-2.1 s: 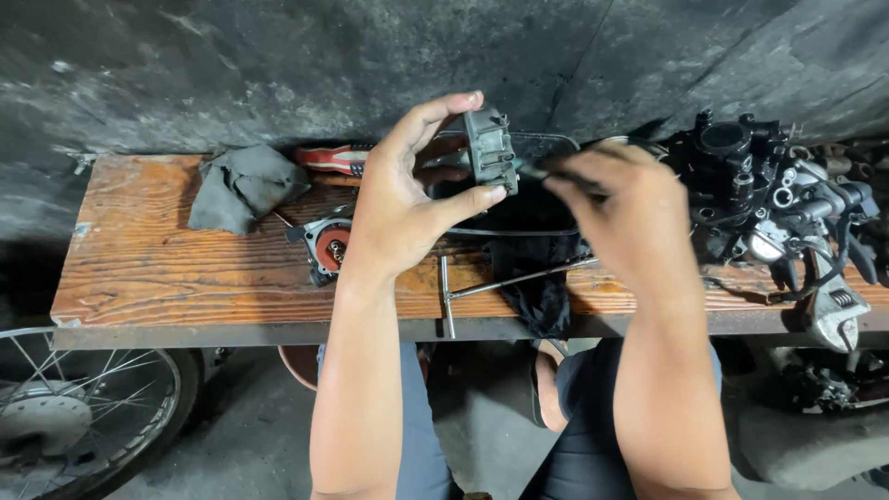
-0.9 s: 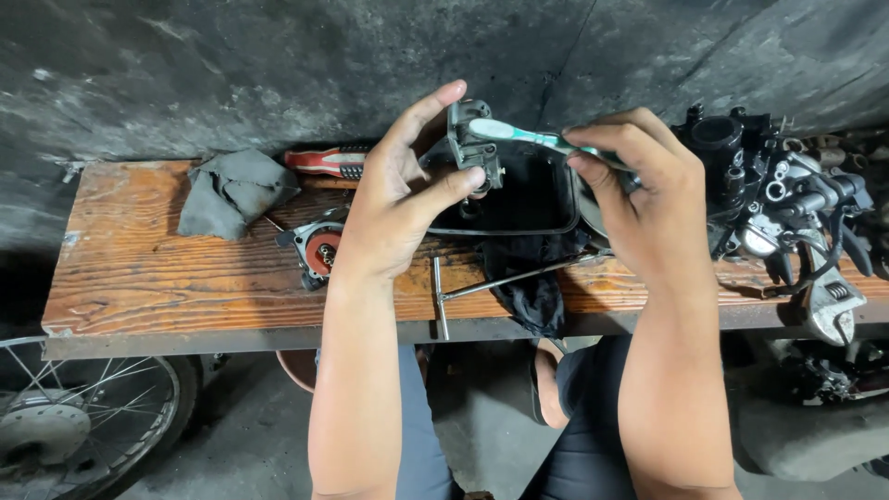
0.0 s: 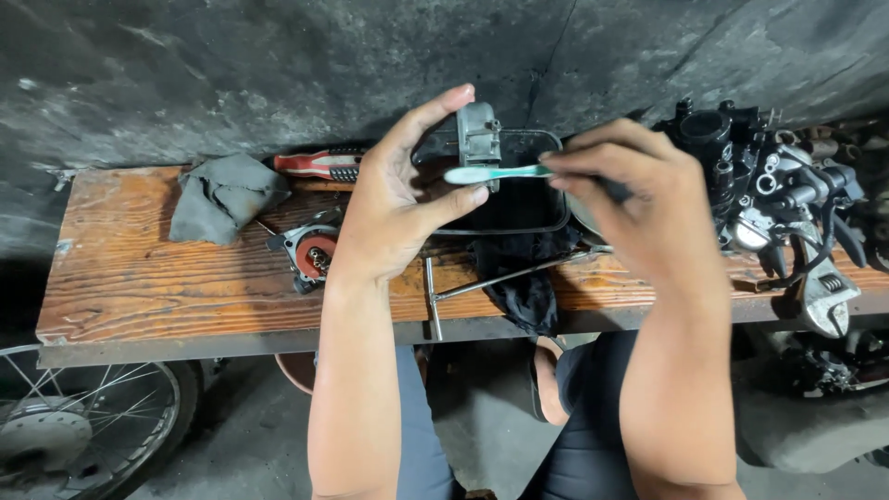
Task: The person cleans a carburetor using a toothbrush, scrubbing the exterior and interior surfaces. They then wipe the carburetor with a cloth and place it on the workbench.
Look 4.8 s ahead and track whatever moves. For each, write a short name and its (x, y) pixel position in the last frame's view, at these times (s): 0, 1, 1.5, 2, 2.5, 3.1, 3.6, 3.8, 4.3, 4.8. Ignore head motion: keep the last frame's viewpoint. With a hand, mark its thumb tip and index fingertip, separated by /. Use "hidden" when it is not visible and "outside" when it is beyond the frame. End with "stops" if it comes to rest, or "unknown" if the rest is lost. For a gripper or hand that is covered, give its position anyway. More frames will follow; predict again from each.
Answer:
gray metal carburetor float bowl: (478, 142) (454, 133) (440, 130) (402, 130) (420, 133) (439, 126) (427, 119) (434, 125) (414, 117) (424, 123)
green and white toothbrush: (525, 171) (540, 158) (524, 160) (515, 183) (514, 173) (530, 160) (539, 164) (517, 163) (531, 151) (504, 185)
left hand: (491, 187)/(470, 96) (466, 181)/(445, 88) (461, 187)/(430, 88) (447, 172)/(380, 108) (466, 175)/(401, 110) (475, 172)/(435, 93) (464, 166)/(417, 66) (471, 173)/(426, 70) (457, 160)/(395, 66) (460, 165)/(406, 72)
right hand: (555, 178)/(544, 162) (562, 163)/(556, 151) (541, 171)/(539, 159) (536, 218)/(538, 197) (528, 204)/(538, 189) (541, 172)/(544, 165) (554, 182)/(554, 171) (532, 182)/(531, 172) (549, 164)/(540, 146) (521, 188)/(512, 183)

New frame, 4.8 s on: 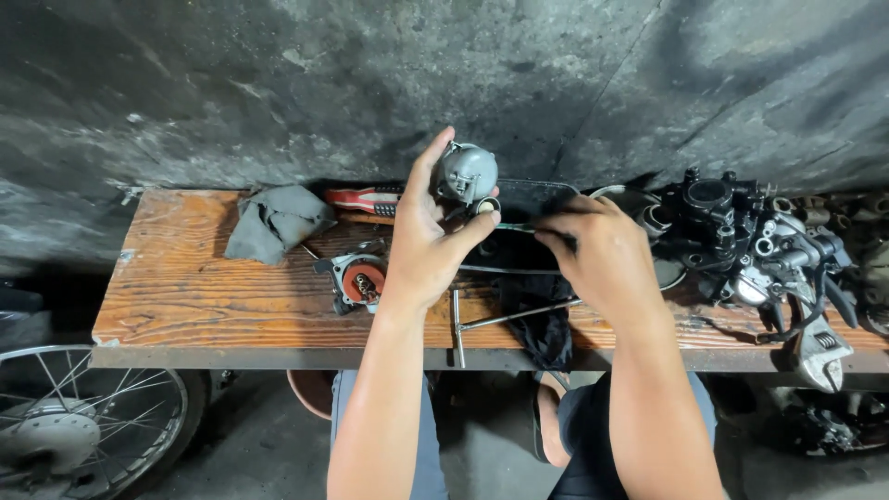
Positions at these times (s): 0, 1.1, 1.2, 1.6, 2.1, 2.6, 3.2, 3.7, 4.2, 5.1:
gray metal carburetor float bowl: (467, 175) (484, 202) (490, 197) (499, 190) (476, 202) (467, 208) (483, 189) (475, 196) (477, 184) (474, 176)
green and white toothbrush: (528, 229) (545, 205) (540, 205) (538, 205) (572, 191) (546, 204) (530, 208) (537, 180) (544, 197) (559, 197)
left hand: (496, 212)/(455, 131) (504, 227)/(469, 168) (503, 217)/(474, 163) (517, 215)/(505, 157) (496, 239)/(454, 159) (489, 243)/(441, 167) (498, 224)/(465, 145) (491, 227)/(466, 162) (486, 212)/(464, 156) (489, 186)/(459, 149)
right hand: (543, 233)/(535, 227) (553, 209)/(553, 196) (545, 214)/(546, 199) (540, 215)/(543, 198) (578, 200)/(577, 189) (558, 215)/(548, 204) (541, 208)/(534, 201) (544, 186)/(541, 175) (557, 197)/(548, 193) (569, 213)/(563, 199)

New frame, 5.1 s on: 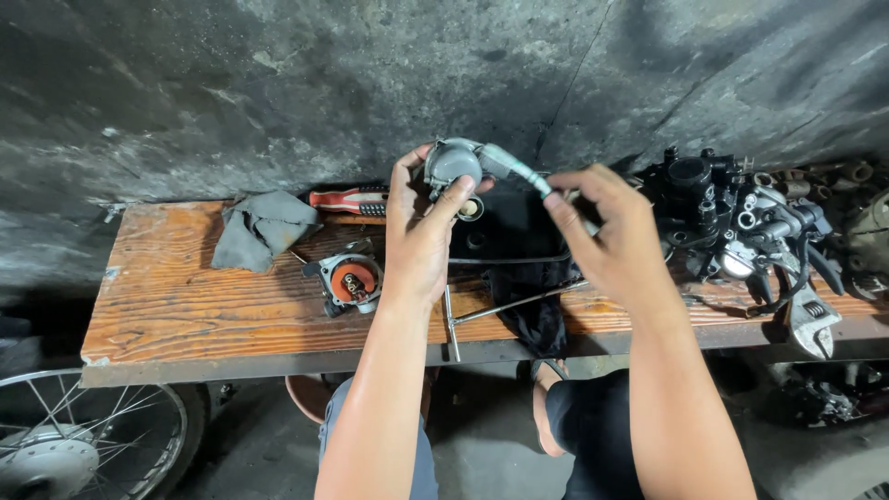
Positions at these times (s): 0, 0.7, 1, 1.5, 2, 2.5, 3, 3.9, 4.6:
gray metal carburetor float bowl: (454, 169) (474, 188) (476, 191) (474, 193) (467, 195) (469, 187) (475, 188) (483, 193) (448, 168)
green and white toothbrush: (540, 185) (558, 172) (523, 191) (535, 194) (547, 174) (539, 171) (526, 185) (522, 187) (548, 192)
left hand: (469, 179)/(438, 144) (493, 204)/(486, 158) (484, 216)/(492, 164) (481, 216)/(491, 168) (479, 209)/(483, 164) (483, 204)/(471, 163) (491, 200)/(468, 164) (495, 202)/(463, 165) (460, 179)/(420, 128)
right hand: (551, 200)/(544, 187) (576, 176)/(564, 165) (547, 195)/(538, 185) (553, 199)/(544, 188) (563, 180)/(553, 170) (546, 182)/(542, 169) (531, 192)/(527, 180) (530, 196)/(525, 185) (552, 195)/(547, 185)

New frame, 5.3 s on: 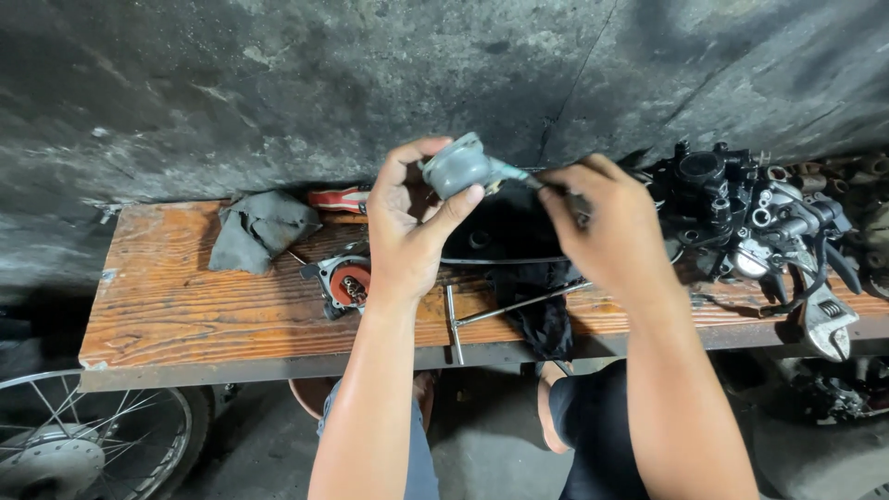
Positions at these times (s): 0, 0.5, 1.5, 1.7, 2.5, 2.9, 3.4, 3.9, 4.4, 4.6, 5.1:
gray metal carburetor float bowl: (456, 167) (462, 176) (470, 174) (468, 172) (449, 208) (457, 225) (458, 216) (460, 220) (464, 226) (462, 221) (455, 212)
green and white toothbrush: (528, 178) (542, 168) (551, 171) (553, 170) (506, 198) (538, 198) (523, 223) (497, 235) (514, 220) (508, 227) (532, 204)
left hand: (479, 190)/(444, 143) (479, 194)/(442, 178) (487, 190)/(445, 178) (490, 189)/(453, 168) (467, 220)/(444, 194) (478, 250)/(434, 176) (464, 243)/(451, 188) (452, 244)/(464, 204) (463, 261)/(461, 204) (470, 254)/(455, 197) (461, 240)/(436, 183)
right hand: (544, 194)/(539, 184) (552, 186)/(551, 177) (561, 188)/(559, 182) (563, 184)/(562, 176) (532, 216)/(527, 204) (553, 213)/(544, 197) (538, 228)/(530, 220) (513, 246)/(510, 231) (523, 226)/(522, 212) (520, 233)/(514, 218) (551, 214)/(541, 203)

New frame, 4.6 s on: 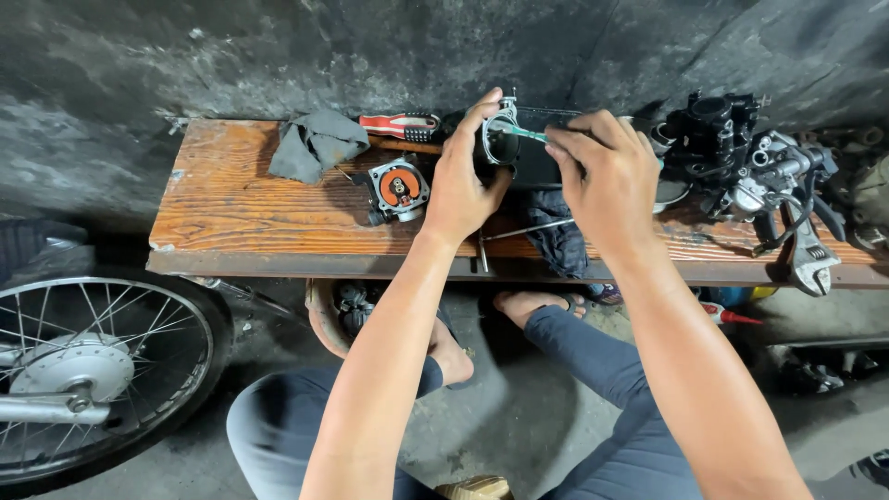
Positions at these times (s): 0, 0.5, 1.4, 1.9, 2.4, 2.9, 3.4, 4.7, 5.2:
gray metal carburetor float bowl: (500, 135) (494, 127) (523, 157) (517, 156) (519, 160) (523, 168) (512, 166) stops
green and white toothbrush: (542, 137) (559, 130) (584, 187) stops
gray cloth: (317, 144) (317, 144) (317, 144) (317, 144) (317, 144) (317, 144) (317, 144) (335, 134) (370, 124)
left hand: (502, 170)/(498, 107) (495, 158)/(482, 95) (528, 184)/(514, 131) (521, 188)/(508, 129) (525, 184)/(513, 136) (523, 190)/(522, 144) (526, 182)/(525, 141) (354, 150)/(327, 117) (358, 139)/(351, 117)
right hand: (552, 140)/(548, 128) (577, 136)/(569, 127) (547, 180)/(545, 167) (528, 198)/(541, 146) (531, 190)/(542, 150) (528, 197)/(535, 146) (521, 192)/(530, 144) (514, 190)/(541, 146) (517, 194)/(540, 149)

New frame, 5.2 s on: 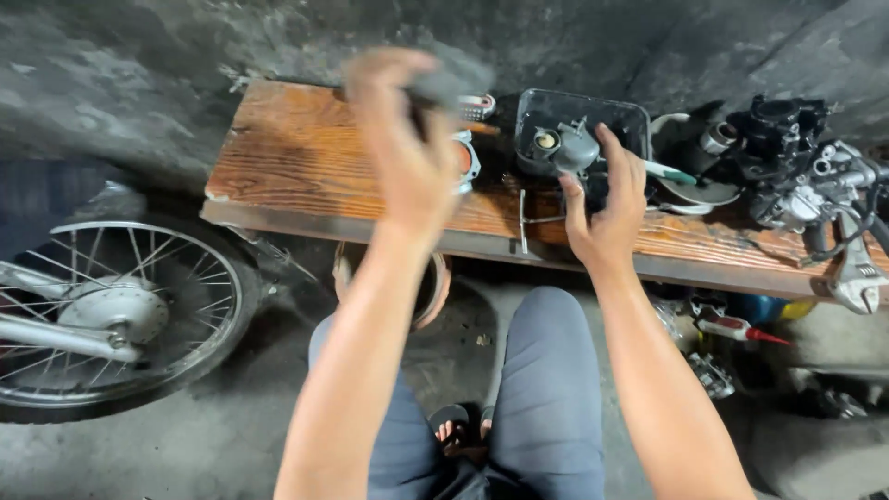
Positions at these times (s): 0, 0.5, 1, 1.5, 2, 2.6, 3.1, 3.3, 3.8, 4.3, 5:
gray metal carburetor float bowl: (572, 149) (594, 147) (574, 144) (553, 153) (513, 182) (508, 204) (506, 197) (500, 196) (495, 194) (508, 204) (513, 219)
gray cloth: (444, 83) (532, 133) (553, 195) (570, 204) (604, 116) (578, 64) (576, 64) (541, 92) (527, 222) (547, 218) (548, 215)
left hand: (431, 97)/(430, 72) (525, 138)/(517, 103) (547, 121)/(539, 117) (511, 118)/(547, 94) (483, 144)/(534, 137) (511, 179)/(519, 172) (508, 179)/(505, 162) (462, 183)/(504, 166) (453, 171)/(504, 169) (469, 175)/(516, 165) (480, 193)/(524, 182)
right hand: (570, 173)/(600, 130) (596, 173)/(631, 132) (571, 170)/(605, 121) (530, 184)/(554, 151) (611, 79)/(617, 116) (545, 48)/(565, 99) (549, 33)/(567, 92) (569, 61)/(520, 59) (505, 222)/(511, 211) (523, 197)/(526, 186) (540, 202)/(530, 192)

